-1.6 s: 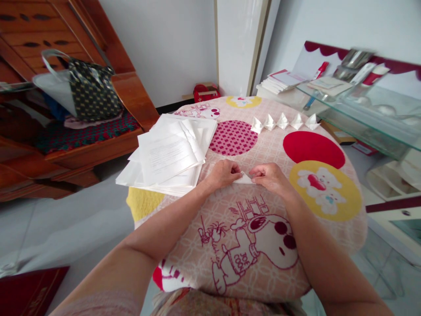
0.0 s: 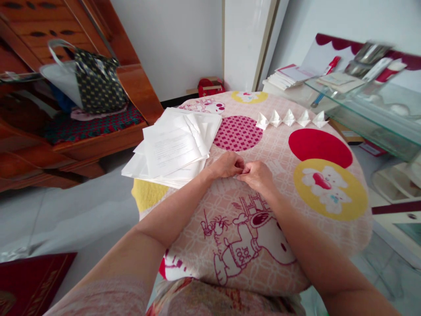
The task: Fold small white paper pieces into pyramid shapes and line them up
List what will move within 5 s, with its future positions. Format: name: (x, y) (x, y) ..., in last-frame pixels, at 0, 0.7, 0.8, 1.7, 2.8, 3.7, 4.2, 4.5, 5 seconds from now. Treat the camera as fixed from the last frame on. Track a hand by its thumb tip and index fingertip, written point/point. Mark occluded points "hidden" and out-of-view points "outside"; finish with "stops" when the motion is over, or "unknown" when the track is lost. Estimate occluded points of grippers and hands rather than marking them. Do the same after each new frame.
small folded white paper: (239, 175) hidden hidden (246, 174) (247, 171) (249, 174) (253, 170) stops
left hand: (242, 171)/(240, 175) (242, 171)/(239, 175) (241, 171)/(239, 175) (242, 174)/(243, 170) (253, 172)/(246, 168) (258, 173)/(249, 171) (252, 171)/(248, 176) stops
right hand: (238, 177)/(242, 178) (238, 176)/(241, 178) (238, 176)/(241, 178) (252, 179)/(254, 178) (251, 174)/(259, 181) (253, 174)/(257, 181) (255, 165)/(260, 175) stops

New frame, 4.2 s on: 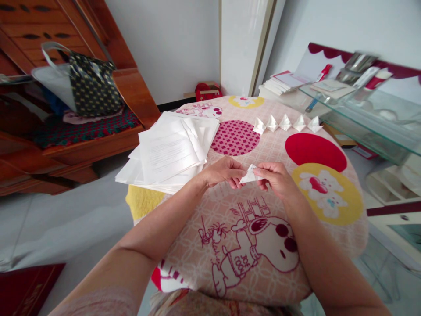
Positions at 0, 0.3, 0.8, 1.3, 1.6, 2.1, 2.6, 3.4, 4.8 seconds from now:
small folded white paper: (251, 175) (254, 172) (253, 172) (251, 171) (252, 172) (251, 172) (249, 173) (246, 165) (251, 165)
left hand: (250, 176)/(246, 181) (254, 181)/(245, 181) (252, 177)/(248, 180) (250, 178)/(248, 181) (251, 181)/(244, 182) (250, 171)/(247, 177) (251, 174)/(244, 177) (247, 161)/(243, 170) (247, 167)/(250, 167)
right hand: (253, 170)/(258, 180) (253, 169)/(260, 179) (252, 169)/(259, 179) (249, 168)/(257, 179) (250, 170)/(259, 179) (253, 169)/(261, 179) (250, 178)/(257, 183) (258, 166)/(255, 167) (252, 167)/(249, 166)

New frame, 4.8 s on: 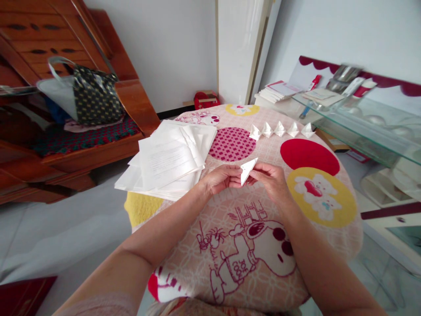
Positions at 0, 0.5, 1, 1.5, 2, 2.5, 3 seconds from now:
left hand: (244, 172)/(247, 172) (250, 173)/(245, 175) (257, 179)/(257, 172) (242, 176)/(252, 165) (246, 166)/(251, 165) (251, 165)/(251, 174) (249, 164)/(246, 173)
right hand: (248, 172)/(245, 171) (249, 173)/(251, 176) (251, 175)/(248, 175) (254, 174)/(247, 170) (260, 173)/(250, 169) (254, 173)/(249, 170) (255, 176)/(245, 169)

